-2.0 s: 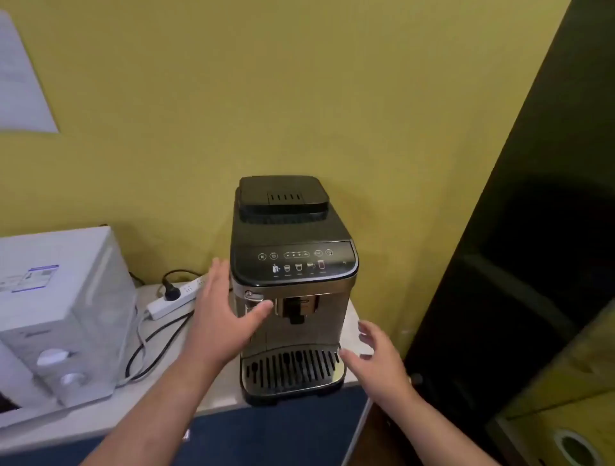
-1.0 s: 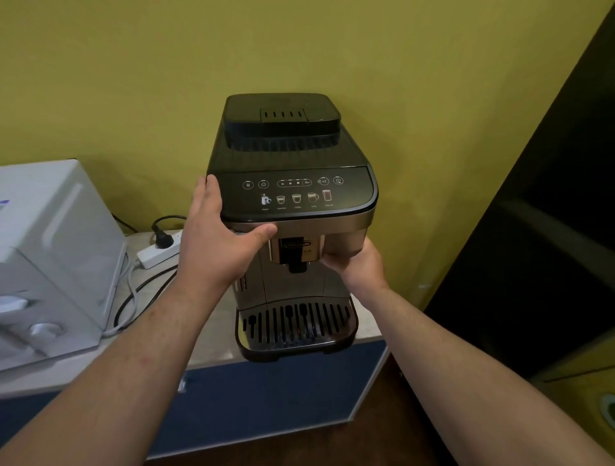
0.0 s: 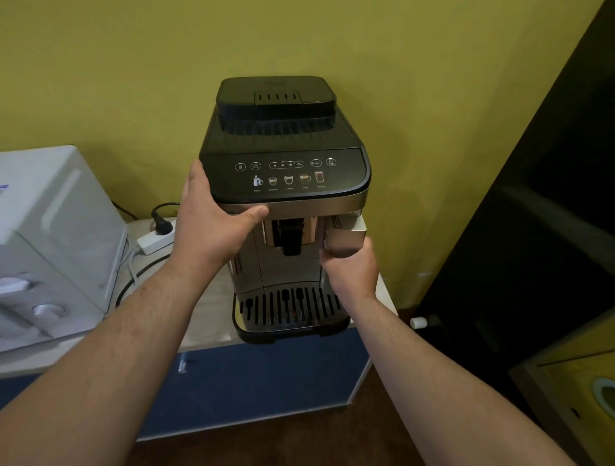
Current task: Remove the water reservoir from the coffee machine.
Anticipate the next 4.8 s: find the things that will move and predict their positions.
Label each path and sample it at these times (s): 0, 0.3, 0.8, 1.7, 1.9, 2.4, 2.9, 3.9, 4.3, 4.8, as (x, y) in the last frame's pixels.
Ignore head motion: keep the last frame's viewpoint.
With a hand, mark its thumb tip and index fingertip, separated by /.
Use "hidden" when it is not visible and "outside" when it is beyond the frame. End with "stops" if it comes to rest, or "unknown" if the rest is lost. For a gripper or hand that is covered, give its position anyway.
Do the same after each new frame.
transparent water reservoir with silver front: (344, 244) (347, 247) (351, 251) (361, 275) (366, 282) (378, 310) (422, 361) (509, 393) (556, 354) (516, 274)
clear plastic reservoir lid: hidden hidden (347, 224) (357, 243) (361, 250) (368, 269) (412, 310) (537, 365) (485, 342) (416, 282)
left hand: (265, 206)/(212, 158) (265, 204)/(213, 156) (266, 205)/(218, 158) (266, 206)/(217, 160) (265, 205)/(216, 159) (264, 209)/(208, 160) (374, 301)/(366, 308) (489, 346)/(497, 374) (493, 312)/(440, 306) (436, 291)/(395, 263)
right hand: (319, 249)/(345, 238) (321, 258)/(349, 243) (325, 272)/(353, 258) (330, 310)/(367, 285) (335, 324)/(373, 301) (347, 376)/(385, 352) outside/(438, 411) outside/(536, 447) outside/(582, 417) (508, 357)/(545, 321)

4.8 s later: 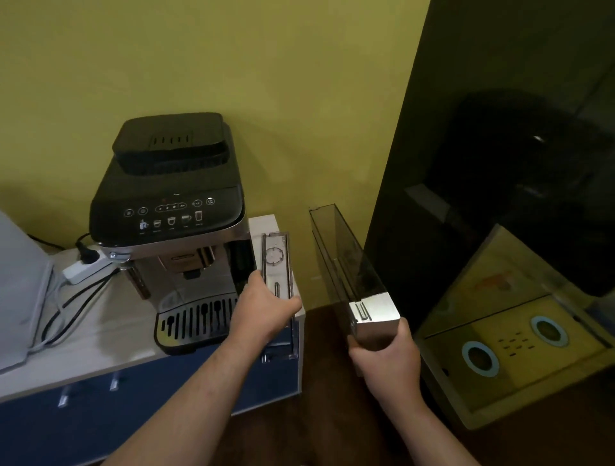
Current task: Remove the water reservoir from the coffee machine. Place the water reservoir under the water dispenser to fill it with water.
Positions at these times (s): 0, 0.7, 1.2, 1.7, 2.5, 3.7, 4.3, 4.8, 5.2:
transparent water reservoir with silver front: (351, 279) (352, 254) (354, 256) (352, 253) (370, 276) outside outside outside outside
clear plastic reservoir lid: (278, 293) (280, 269) (278, 266) (283, 286) stops
left hand: (299, 297)/(274, 277) (293, 279)/(273, 279) (291, 273)/(267, 274) (304, 250)/(281, 240) (288, 205)/(313, 214) outside outside outside outside
right hand: (345, 341)/(374, 311) (353, 300)/(372, 276) (359, 302)/(380, 276) (358, 298)/(378, 271) (413, 320)/(435, 278) outside outside outside outside

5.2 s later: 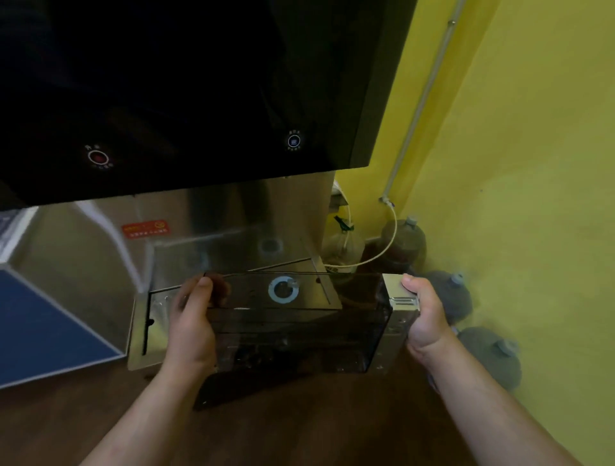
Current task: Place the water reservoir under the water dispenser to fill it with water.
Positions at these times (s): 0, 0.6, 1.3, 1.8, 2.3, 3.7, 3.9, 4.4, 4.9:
transparent water reservoir with silver front: (307, 322) (325, 290) (307, 241) (307, 233) (315, 225) (301, 221) stops
left hand: (207, 277)/(225, 277) (232, 276)/(240, 269) (226, 227)/(240, 225) (291, 222)/(274, 187) (303, 194)/(289, 140) (231, 211)/(243, 209) (231, 209)/(244, 207) stops
right hand: (401, 275)/(381, 291) (391, 236)/(378, 252) (360, 194)/(348, 206) (359, 185)/(346, 195) (354, 179)/(334, 186) (349, 179)/(340, 189) stops

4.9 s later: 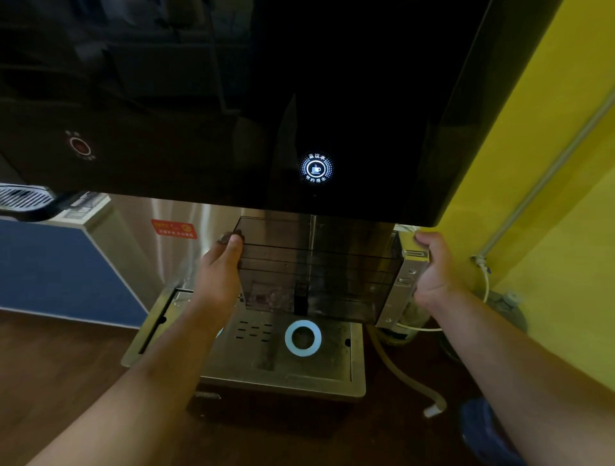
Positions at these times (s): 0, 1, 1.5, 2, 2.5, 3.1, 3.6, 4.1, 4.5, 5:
left hand: (237, 234)/(251, 238) (239, 235)/(254, 238) (240, 234)/(256, 237) (242, 233)/(256, 236) (243, 232)/(258, 235) (242, 234)/(257, 238) (242, 234)/(258, 236) (243, 235)/(259, 239) (243, 238)/(259, 242) (251, 259)/(257, 268)

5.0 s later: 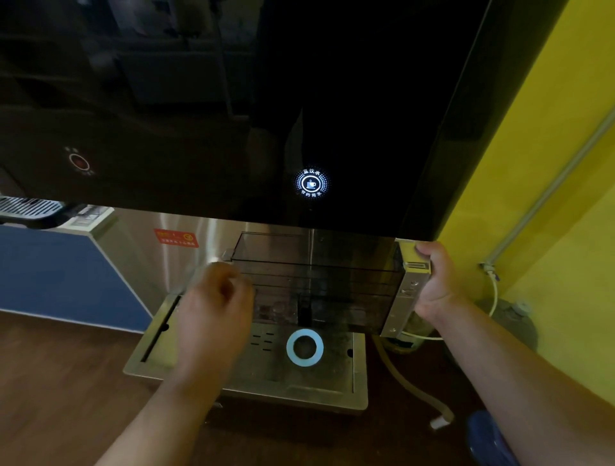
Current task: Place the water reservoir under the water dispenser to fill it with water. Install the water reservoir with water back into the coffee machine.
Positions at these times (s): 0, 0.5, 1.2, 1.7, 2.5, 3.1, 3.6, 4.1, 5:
transparent water reservoir with silver front: (325, 283) (346, 283) (346, 283) (326, 296) (223, 435) outside outside outside outside
left hand: (247, 273)/(253, 281) (316, 253)/(301, 187) (313, 254)/(302, 181) (225, 272)/(233, 265) (29, 426)/(86, 393) outside outside outside outside
right hand: (409, 244)/(391, 255) (414, 240)/(398, 255) (416, 240)/(399, 254) (416, 255)/(395, 265) (356, 327)/(324, 364) (110, 326)/(77, 360) outside outside outside

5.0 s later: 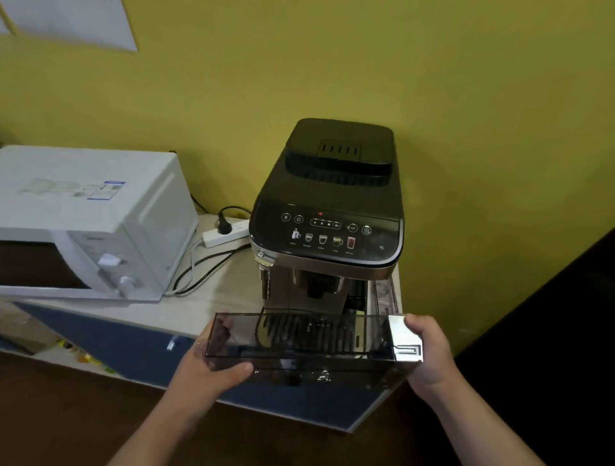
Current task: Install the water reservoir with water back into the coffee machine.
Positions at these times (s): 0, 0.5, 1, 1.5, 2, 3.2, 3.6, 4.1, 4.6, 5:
transparent water reservoir with silver front: (312, 349) (311, 328) (309, 324) (306, 321) (307, 324) (300, 336) (297, 337) (301, 337) (307, 336) (308, 333)
clear plastic reservoir lid: (384, 298) (384, 298) (384, 298) (385, 294) (432, 305) (296, 310) (296, 313) (294, 314) (302, 314) (302, 313)
left hand: (264, 377)/(242, 327) (256, 341)/(242, 300) (256, 339)/(251, 294) (253, 339)/(251, 293) (254, 337)/(252, 297) (259, 342)/(245, 294) (258, 339)/(248, 297) (258, 341)/(249, 300) stops
right hand: (402, 316)/(378, 321) (396, 305)/(377, 312) (405, 281)/(392, 297) (392, 318)/(392, 320) (437, 310)/(435, 317) (319, 305)/(316, 308) (319, 306)/(315, 307) (333, 332)/(335, 290) (365, 336)/(363, 291) (379, 347)/(387, 290)

